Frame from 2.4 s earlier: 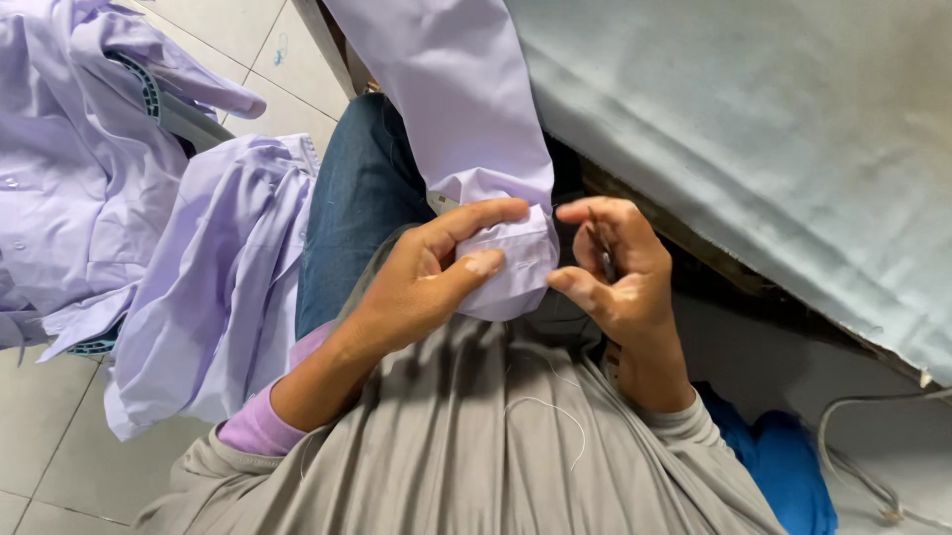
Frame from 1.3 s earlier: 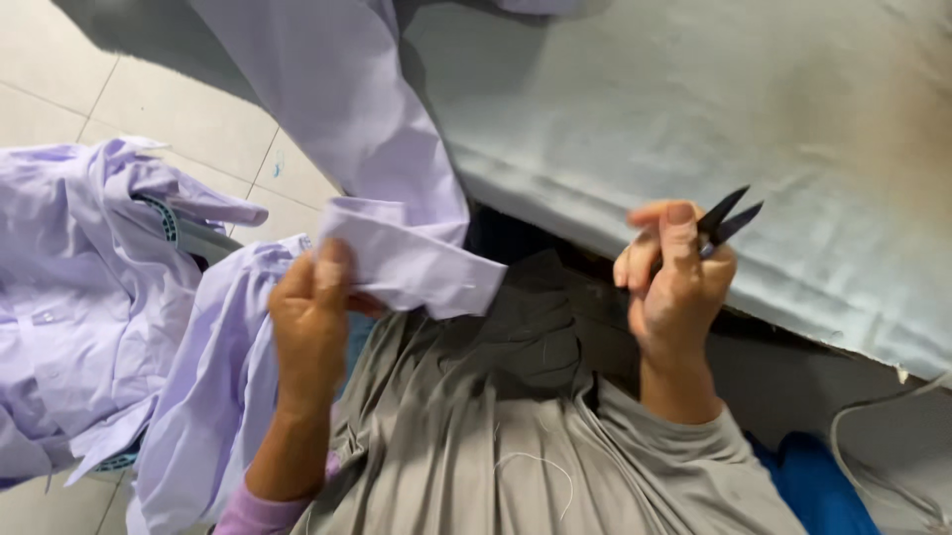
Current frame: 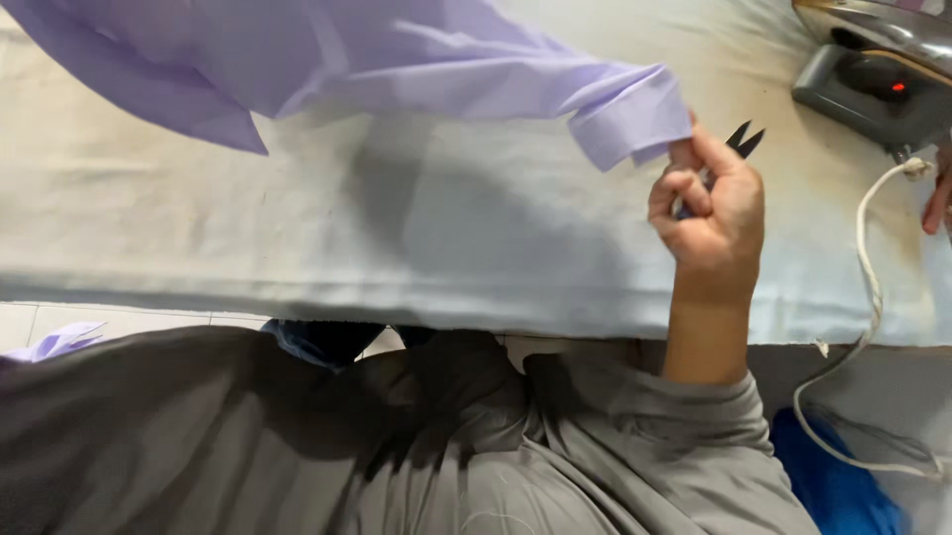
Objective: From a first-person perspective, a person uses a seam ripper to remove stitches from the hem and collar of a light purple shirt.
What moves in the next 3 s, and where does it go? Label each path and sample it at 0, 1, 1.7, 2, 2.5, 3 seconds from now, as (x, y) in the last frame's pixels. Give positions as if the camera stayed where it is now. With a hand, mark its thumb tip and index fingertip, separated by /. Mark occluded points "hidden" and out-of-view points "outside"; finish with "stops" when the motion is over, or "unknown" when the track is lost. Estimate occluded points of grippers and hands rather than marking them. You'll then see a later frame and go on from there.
light purple shirt: (297, 52) (354, 254) (345, 284) (360, 292) (356, 293) (336, 309)
black thread snips: (721, 160) (470, 385) (444, 416) (457, 439) outside (410, 406)
left hand: (201, 55)/outside (354, 420)/(361, 411) (355, 395)/(352, 397) (344, 395)/(332, 384) (372, 402)/(373, 369) (353, 420)/(365, 404)
right hand: (695, 136)/(688, 119) (433, 379)/(448, 405) (407, 400)/(408, 396) (414, 465)/(421, 467) outside (419, 419)/(403, 399)

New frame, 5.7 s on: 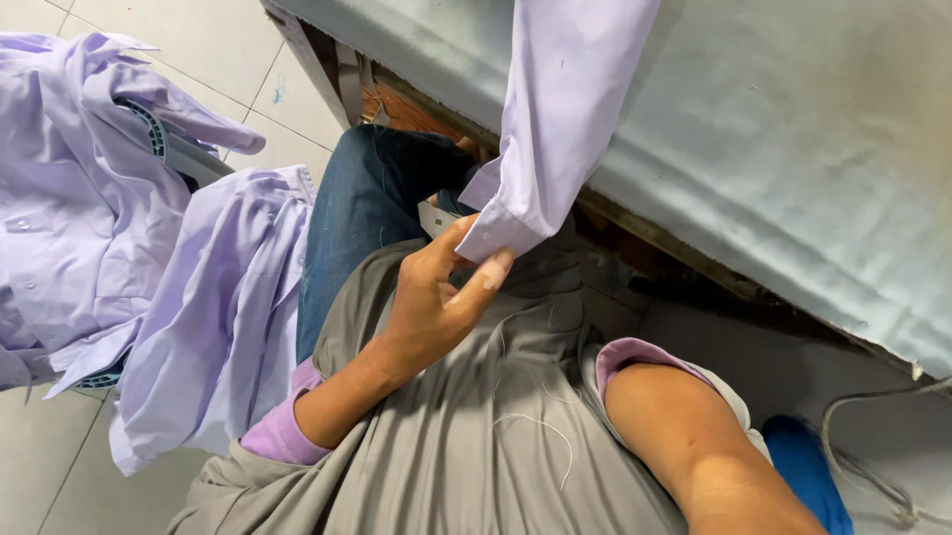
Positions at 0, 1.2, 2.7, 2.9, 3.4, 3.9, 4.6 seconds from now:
light purple shirt: (565, 97) (544, 106) (542, 102) (531, 101) (535, 102) (563, 93) (573, 107)
black thread snips: hidden (594, 238) (561, 261) (572, 249) (549, 259) (561, 271) (642, 236)
left hand: (503, 264)/(500, 224) (415, 209)/(441, 194) (481, 234)/(489, 224) (417, 215)/(459, 209) (422, 213)/(463, 202) (530, 267)/(528, 250) (478, 244)/(479, 207)
right hand: outside (541, 244)/(556, 232) (543, 266)/(558, 245) (554, 264)/(573, 240) (530, 268)/(546, 244) (505, 316)/(559, 213) (601, 244)/(603, 236)

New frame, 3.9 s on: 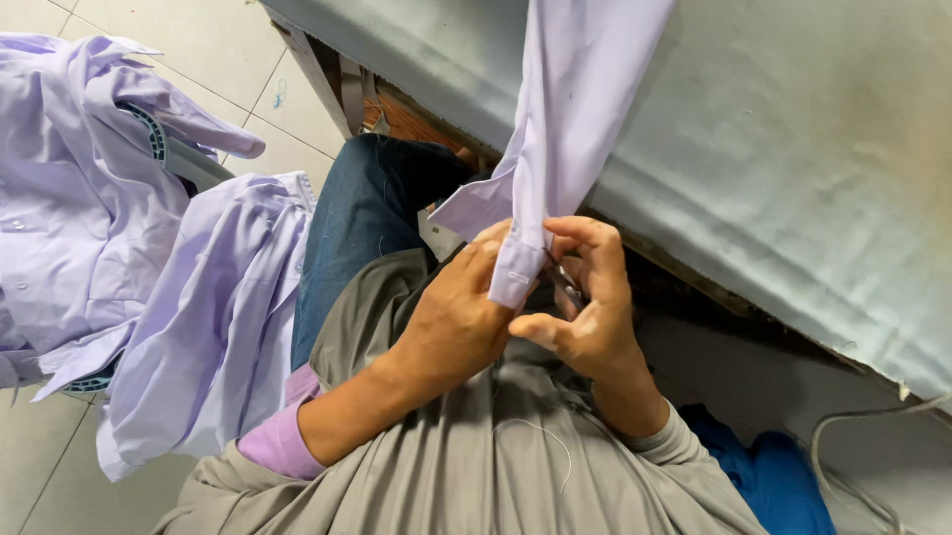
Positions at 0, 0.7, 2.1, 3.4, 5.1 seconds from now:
light purple shirt: (573, 111) (581, 125) outside hidden outside
black thread snips: (565, 285) (645, 252) (866, 256) hidden outside
left hand: (536, 280)/(533, 264) (484, 256)/(486, 219) (524, 195)/(532, 135) unknown
right hand: (509, 328)/(564, 228) (604, 259)/(606, 251) (779, 251)/(782, 235) unknown

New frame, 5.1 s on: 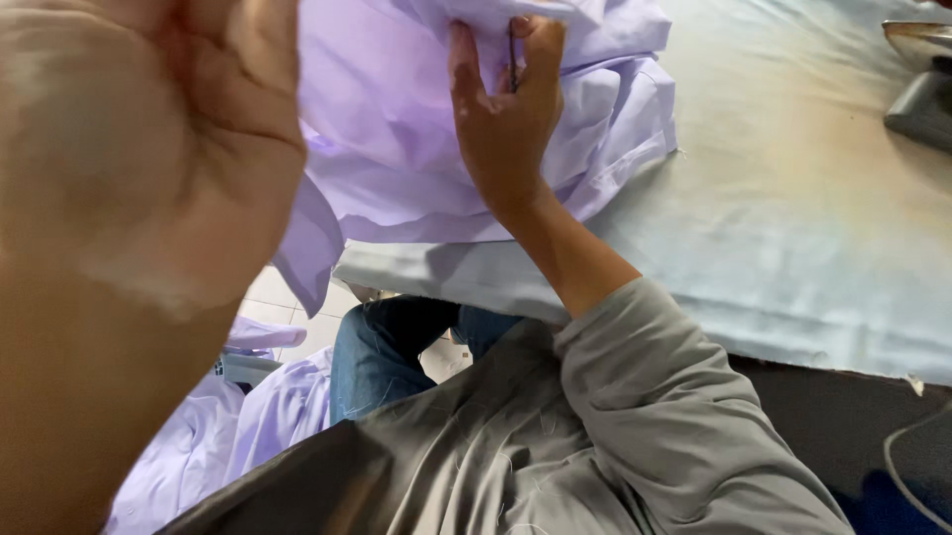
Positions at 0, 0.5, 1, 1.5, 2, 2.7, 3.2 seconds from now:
light purple shirt: (431, 119) (392, 114) (391, 136) (461, 121) outside (449, 227) (441, 221)
black thread snips: (513, 59) (473, 198) (558, 106) (555, 75) (622, 138) (741, 249) (740, 278)
right hand: (462, 43)/(497, 31) (452, 152)/(439, 143) (562, 126)/(548, 108) (561, 77)/(560, 65) unknown

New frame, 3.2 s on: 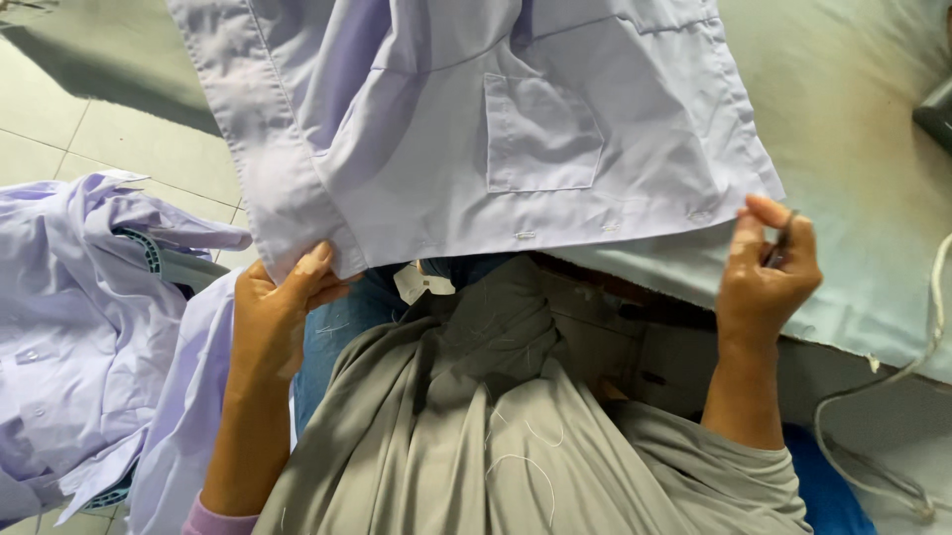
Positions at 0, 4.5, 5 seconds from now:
light purple shirt: (476, 126) (476, 9) outside
black thread snips: (778, 245) (767, 15) outside
left hand: (327, 259)/(335, 251) outside outside
right hand: (757, 230)/(753, 212) outside outside

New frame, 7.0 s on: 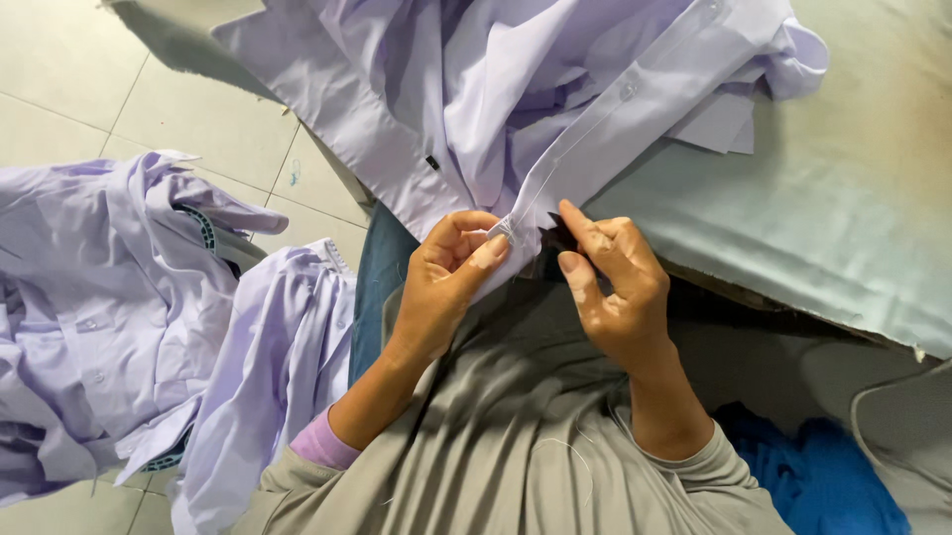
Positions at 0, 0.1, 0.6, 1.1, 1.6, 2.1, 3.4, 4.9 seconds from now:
light purple shirt: (513, 97) (514, 89) (534, 126) (527, 129) (542, 131) (542, 115) (532, 123) (530, 141)
black thread snips: (565, 238) (558, 242) (561, 274) (579, 279) (617, 295) (663, 290) (616, 267) (644, 271)
left hand: (506, 249)/(502, 235) (512, 252)/(508, 237) (539, 288)/(538, 269) (557, 294)/(557, 275) (567, 289)/(579, 265) (570, 251)/(575, 225) (583, 267)/(586, 250) (582, 293)/(604, 269)
right hand: (570, 261)/(569, 217) (555, 259)/(556, 223) (566, 288)/(565, 260) (588, 297)/(581, 278) (591, 294)/(609, 256) (619, 287)/(623, 296) (603, 277)/(610, 259) (604, 275)/(606, 259)

